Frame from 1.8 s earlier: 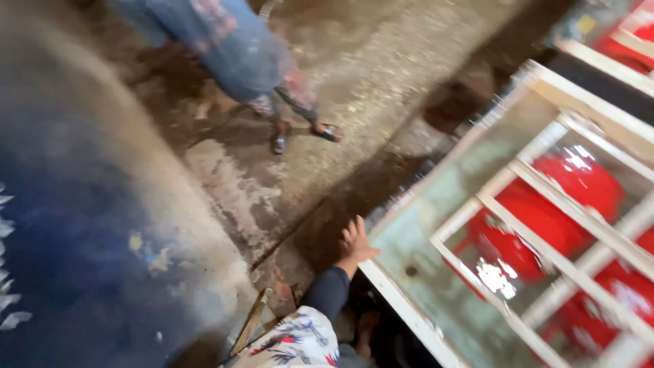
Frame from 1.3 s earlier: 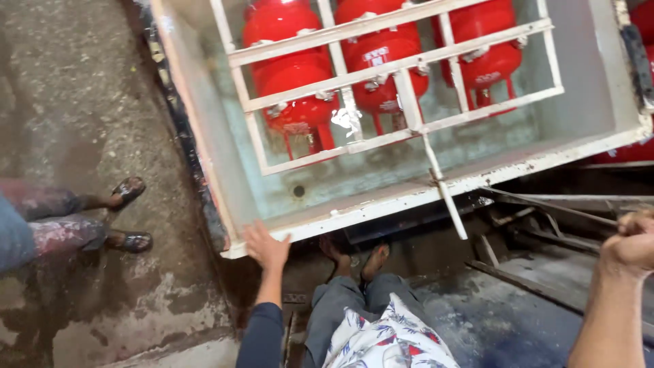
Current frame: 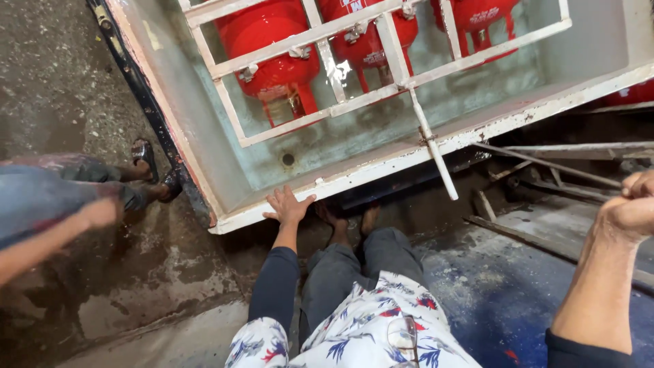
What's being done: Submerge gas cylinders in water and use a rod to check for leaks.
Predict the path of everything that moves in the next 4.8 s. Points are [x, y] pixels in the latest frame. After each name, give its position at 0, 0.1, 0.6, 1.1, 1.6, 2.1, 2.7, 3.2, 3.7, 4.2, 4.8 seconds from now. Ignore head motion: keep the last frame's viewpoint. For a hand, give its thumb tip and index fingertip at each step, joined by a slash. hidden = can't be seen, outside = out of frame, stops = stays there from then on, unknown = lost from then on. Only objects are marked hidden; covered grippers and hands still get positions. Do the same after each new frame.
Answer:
hooked metal rod: [557, 167] [558, 164] [598, 150] outside outside [566, 98] [526, 114] [510, 130] stops
left hand: [316, 198]/[286, 185] [314, 198]/[286, 186] [322, 211]/[290, 191] [362, 205]/[333, 199] [407, 199]/[379, 193] [412, 199]/[385, 193] [409, 198]/[384, 196] [407, 203]/[385, 202] [401, 211]/[380, 210] [394, 215]/[378, 212] [366, 242]/[349, 239]
right hand: [652, 184]/[643, 205] outside/[646, 186] outside/[641, 139] outside outside [580, 95]/[563, 97] [518, 122]/[528, 101] [490, 148]/[504, 124] [447, 197]/[437, 175] [446, 202]/[436, 177] [443, 204]/[433, 176]

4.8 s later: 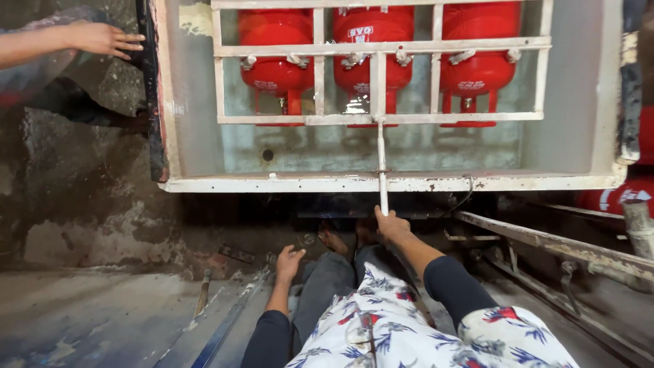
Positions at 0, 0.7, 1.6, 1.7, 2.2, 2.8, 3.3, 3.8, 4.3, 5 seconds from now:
white metal grid frame with handle: [378, 46] [384, 20] [318, 71] [318, 71] [318, 71] [318, 71] [318, 71] hidden hidden hidden
red gas cylinder: [373, 53] [373, 53] [373, 53] [373, 53] [373, 53] [373, 53] [359, 61] [350, 58] [330, 37] [312, 6]
red gas cylinder: [478, 51] [478, 51] [478, 51] [478, 51] [478, 51] [478, 51] [478, 55] [474, 41] [456, 30] [427, 29]
left hand: [304, 249]/[292, 243] [279, 258]/[265, 252] [261, 245]/[250, 236] [259, 251]/[248, 241] [262, 261]/[250, 255] [338, 182]/[323, 171] [387, 78]/[354, 49] [371, 97]/[334, 62] [332, 78]/[288, 44] [310, 73]/[272, 47]
right hand: [377, 232]/[377, 205] [404, 210]/[416, 178] [391, 281]/[396, 275] [398, 275]/[405, 269] [406, 290]/[408, 286] [476, 176]/[482, 167] [487, 85]/[522, 65] [448, 108]/[489, 77] [443, 84]/[484, 54] [418, 94]/[450, 58]

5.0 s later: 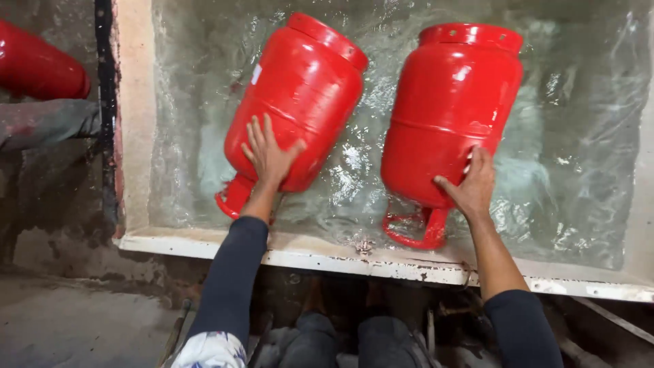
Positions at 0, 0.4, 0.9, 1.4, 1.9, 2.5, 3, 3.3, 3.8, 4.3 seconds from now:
red gas cylinder: [296, 107] [295, 107] [236, 85] [236, 85] [236, 85] hidden hidden hidden hidden hidden
red gas cylinder: [450, 121] [431, 113] [390, 101] [369, 88] [340, 69] [327, 54] stops
red gas cylinder: hidden [596, 71] [596, 71] [596, 71] [596, 71] [596, 71] [596, 71] [532, 96] [457, 92] [427, 83]
left hand: [303, 147]/[260, 116] [285, 149]/[245, 130] [335, 236]/[317, 227] [333, 234]/[318, 227] [339, 237]/[324, 232] [334, 241]/[319, 236] [331, 244]/[318, 243] [331, 243]/[317, 243] [332, 240]/[319, 240] [338, 239]/[319, 236]
right hand: [431, 182]/[476, 144] [393, 170]/[436, 133] [349, 180]/[361, 140] [353, 165]/[390, 126] [354, 162]/[379, 127] [573, 203]/[582, 208] [598, 193]/[597, 199] [574, 187]/[554, 182] [479, 201]/[460, 194] [411, 245]/[422, 247]

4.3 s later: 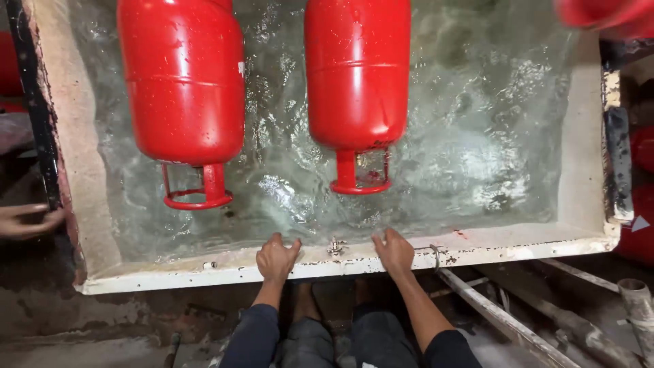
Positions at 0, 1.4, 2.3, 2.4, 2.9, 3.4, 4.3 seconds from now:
red gas cylinder: [358, 72] [290, 89] [295, 94] [294, 93] [282, 88] [274, 96] [270, 88]
red gas cylinder: [608, 14] [608, 14] [608, 14] [479, 94] [476, 104] [439, 98] [385, 80]
left hand: [298, 240]/[280, 240] [254, 200]/[270, 200] [251, 210]/[273, 206] [250, 212]/[271, 204] [247, 212]/[266, 200] [253, 215]/[272, 203] [255, 197]/[271, 197]
right hand: [371, 233]/[383, 233] [373, 230]/[389, 227] [548, 190]/[547, 196] [558, 187]/[559, 197] [566, 191]/[553, 195] [522, 202]/[494, 196] [422, 183]/[399, 187]

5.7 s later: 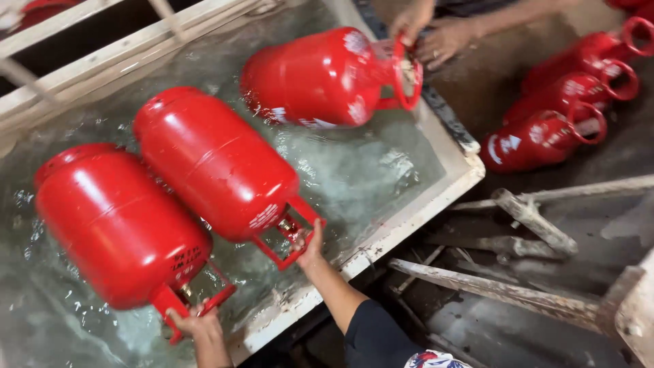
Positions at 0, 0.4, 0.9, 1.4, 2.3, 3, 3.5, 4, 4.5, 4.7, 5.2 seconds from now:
white metal grid frame with handle: [112, 41] [112, 41] [112, 41] [112, 41] [112, 41] [112, 41] [112, 41] [112, 41] [112, 41] [112, 41] [164, 217]
red gas cylinder: [123, 227] [120, 227] [116, 220] [126, 223] [116, 221] [114, 223] [114, 227] [108, 226] [126, 232] [130, 226] [120, 237]
red gas cylinder: [218, 166] [226, 175] [216, 159] [215, 166] [209, 164] [198, 160] [203, 167] [204, 160] [206, 166] [202, 159] [202, 159]
left hand: [162, 312]/[183, 305] [159, 315]/[181, 309] [161, 308]/[180, 296] [154, 317]/[174, 313] [152, 323]/[170, 317] [150, 322]/[171, 320] [145, 325]/[165, 322] [135, 325]/[154, 313] [146, 320]/[160, 317] [150, 301]/[161, 300] [163, 298]/[174, 289]
right hand: [319, 219]/[302, 233] [308, 221]/[296, 234] [307, 218]/[295, 233] [306, 219]/[291, 232] [296, 221]/[284, 236] [291, 222]/[279, 239] [292, 227]/[281, 242] [289, 221]/[273, 234] [288, 221]/[270, 235] [268, 240]/[265, 253] outside/[291, 317]

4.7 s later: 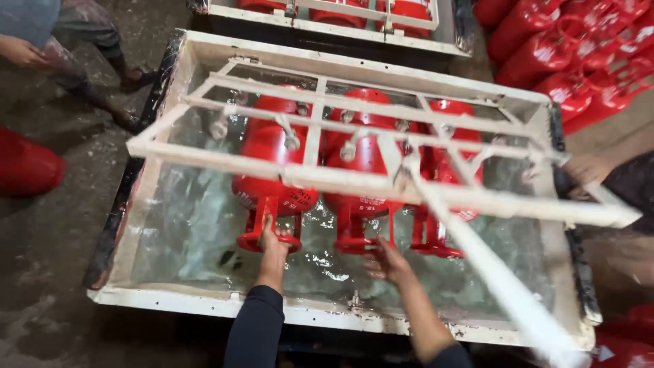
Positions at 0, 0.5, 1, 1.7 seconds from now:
white metal grid frame with handle: [373, 143] [369, 162] [367, 154] [400, 155]
red gas cylinder: [278, 158] [262, 160] [263, 155] [263, 155]
left hand: [268, 210]/[273, 216] [270, 217]/[276, 218] [321, 258]/[309, 248] [387, 301]/[387, 299]
right hand: [392, 233]/[375, 243] [377, 335]/[403, 290] [355, 330]/[371, 300] [376, 329]/[391, 307]

